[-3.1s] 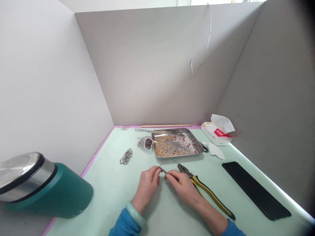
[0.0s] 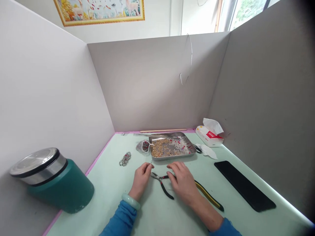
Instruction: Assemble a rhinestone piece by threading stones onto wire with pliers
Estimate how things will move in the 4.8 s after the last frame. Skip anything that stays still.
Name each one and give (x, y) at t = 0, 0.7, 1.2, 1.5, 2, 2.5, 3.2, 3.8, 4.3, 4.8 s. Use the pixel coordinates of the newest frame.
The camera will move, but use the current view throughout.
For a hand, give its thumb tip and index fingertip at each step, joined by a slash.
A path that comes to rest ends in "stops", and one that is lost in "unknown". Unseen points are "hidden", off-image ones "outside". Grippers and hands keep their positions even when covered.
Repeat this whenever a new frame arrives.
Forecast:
large yellow-and-green pliers: (199, 187) (191, 184) (191, 181) stops
black-handled scissors: (197, 148) (197, 148) (197, 148) (197, 148) (196, 146) (203, 146) (205, 150) stops
wire piece threaded with rhinestones: (152, 166) (154, 167) (155, 168) (155, 166) (155, 166) (156, 166) (155, 166) (155, 165) (145, 159) (142, 158)
left hand: (152, 164)/(154, 169) (154, 167)/(156, 171) (155, 168)/(156, 172) (155, 168)/(156, 172) (155, 168)/(156, 173) (155, 168)/(156, 173) (155, 168)/(156, 173) (154, 168)/(157, 173) (145, 162)/(148, 165) (143, 161)/(146, 164)
right hand: (170, 173)/(168, 169) (195, 192)/(191, 178) (201, 164)/(202, 161) (204, 150)/(206, 146) (197, 148)/(199, 144) (205, 147)/(206, 143) (175, 156)/(175, 156) (171, 149)/(172, 149) (150, 145)/(148, 144) (144, 139)/(146, 136)

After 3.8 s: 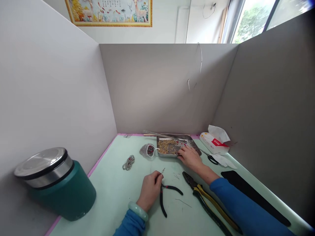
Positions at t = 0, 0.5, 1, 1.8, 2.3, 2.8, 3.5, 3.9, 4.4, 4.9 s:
small black-handled needle-nose pliers: (163, 187) (163, 187) (163, 187) (163, 187) (160, 177) (145, 169) (142, 171) stops
large yellow-and-green pliers: (198, 191) (198, 191) (198, 191) (198, 191) (198, 191) (195, 186) (190, 190) (202, 184) stops
mesh drawstring pouch of beads: (148, 151) (148, 151) (147, 149) (154, 142) stops
wire piece threaded with rhinestones: (162, 172) (153, 164) (150, 164) (149, 163) (147, 166) hidden hidden hidden (137, 179) (137, 179)
thin wire offcuts: (184, 203) (184, 203) (184, 203) (184, 203) (184, 203) (184, 203) (184, 203) (184, 203) (184, 203) (177, 202)
left hand: (161, 174)/(163, 180) (152, 167)/(155, 171) (150, 166)/(153, 170) (149, 166)/(152, 168) (147, 170)/(150, 174) (142, 167)/(143, 169) (140, 176)/(141, 173) (157, 181)/(158, 179) (171, 187)/(174, 187) (164, 191)/(166, 188)
right hand: (178, 155)/(178, 155) (156, 150)/(153, 148) (149, 142)/(151, 140) (162, 154)/(162, 156) (167, 181)/(165, 182) (190, 189)/(191, 186) (200, 200)/(190, 186) (205, 189)/(201, 180) (192, 177)/(191, 181) (183, 200)/(184, 204)

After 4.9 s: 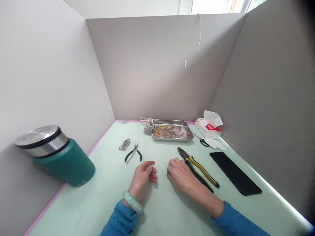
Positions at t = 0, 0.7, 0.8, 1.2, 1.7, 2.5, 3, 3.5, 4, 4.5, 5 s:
thin wire offcuts: (165, 175) (155, 174) (151, 173) (153, 176) (155, 179) (133, 186) outside hidden hidden hidden hidden
left hand: (153, 167)/(155, 164) (150, 164)/(154, 165) (148, 164)/(152, 163) (149, 167)/(152, 167) (151, 170)/(154, 168) (130, 178)/(132, 176) (117, 221)/(119, 220) outside outside outside outside
right hand: (170, 174)/(170, 177) (168, 169)/(165, 171) (171, 175)/(169, 177) (166, 175)/(166, 178) (193, 167)/(193, 175) (156, 204)/(156, 203) (134, 226)/(131, 235) (127, 209)/(120, 215) (127, 211)/(122, 216) (126, 214)/(120, 216) (127, 212)/(121, 214)

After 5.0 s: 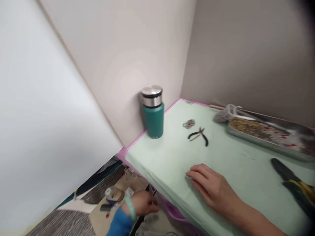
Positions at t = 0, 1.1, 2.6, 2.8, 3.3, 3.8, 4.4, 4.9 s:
large yellow-and-green pliers: (294, 186) (294, 186) (262, 161) (262, 162) (280, 171) (289, 169) stops
wire piece threaded with rhinestones: (194, 138) hidden hidden hidden hidden (220, 142) (229, 148) (229, 147)
left hand: (159, 209)/(161, 209) (202, 133)/(197, 136) (202, 133)/(198, 136) (199, 133)/(197, 137) (202, 132)/(202, 135) (225, 131)/(220, 133) (237, 141)/(235, 143) (234, 141)/(233, 143)
right hand: (195, 179)/(187, 175) outside (271, 175)/(275, 162) (267, 176)/(275, 164) (282, 181)/(289, 172) (244, 156)/(236, 153) (233, 150)/(225, 155) (233, 149)/(225, 156)

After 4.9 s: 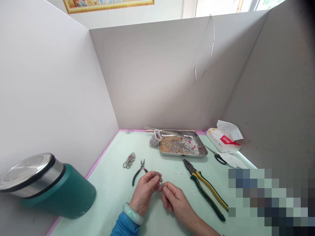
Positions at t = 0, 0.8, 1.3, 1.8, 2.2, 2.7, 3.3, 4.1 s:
small black-handled needle-nose pliers: (142, 168) (142, 168) (142, 168) (143, 168) (152, 166) (173, 177) (168, 179) (165, 184)
wire piece threaded with rhinestones: (161, 182) (160, 182) (164, 184) (162, 182) (161, 180) (159, 178) (158, 175) (155, 174)
left hand: (160, 176)/(161, 177) (160, 177)/(160, 179) (163, 178)/(166, 180) (138, 174)/(137, 175) (143, 171)/(144, 173) (165, 178)/(165, 181) (159, 173)/(160, 179) (156, 175)/(156, 182)
right hand: (162, 185)/(160, 193) (163, 186)/(160, 194) (166, 184)/(163, 195) (163, 187)/(157, 199) (168, 179)/(163, 185) (170, 183)/(162, 174) (166, 187)/(166, 181) (164, 191)/(164, 188)

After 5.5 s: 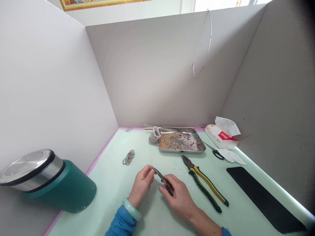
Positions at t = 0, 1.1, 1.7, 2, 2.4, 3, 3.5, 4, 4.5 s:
small black-handled needle-nose pliers: (164, 180) (159, 190) (164, 180) (164, 180) (165, 180) (165, 181) (164, 180) (164, 183) (164, 184)
wire piece threaded with rhinestones: (153, 168) (149, 179) (154, 169) (153, 169) (154, 169) (154, 169) (154, 170) (153, 173) (154, 175)
left hand: (155, 169)/(156, 175) (156, 171)/(156, 177) (156, 170)/(157, 176) (156, 171)/(157, 176) (156, 171)/(157, 177) (155, 170)/(156, 176) (156, 170)/(156, 178) (154, 174)/(149, 181) (154, 176)/(150, 183)
right hand: (162, 187)/(163, 186) (159, 196)/(158, 197) (162, 188)/(163, 185) (163, 187)/(164, 185) (163, 187)/(164, 186) (163, 188)/(163, 192) (163, 188)/(163, 187) (164, 188)/(165, 189) (163, 191)/(164, 189)

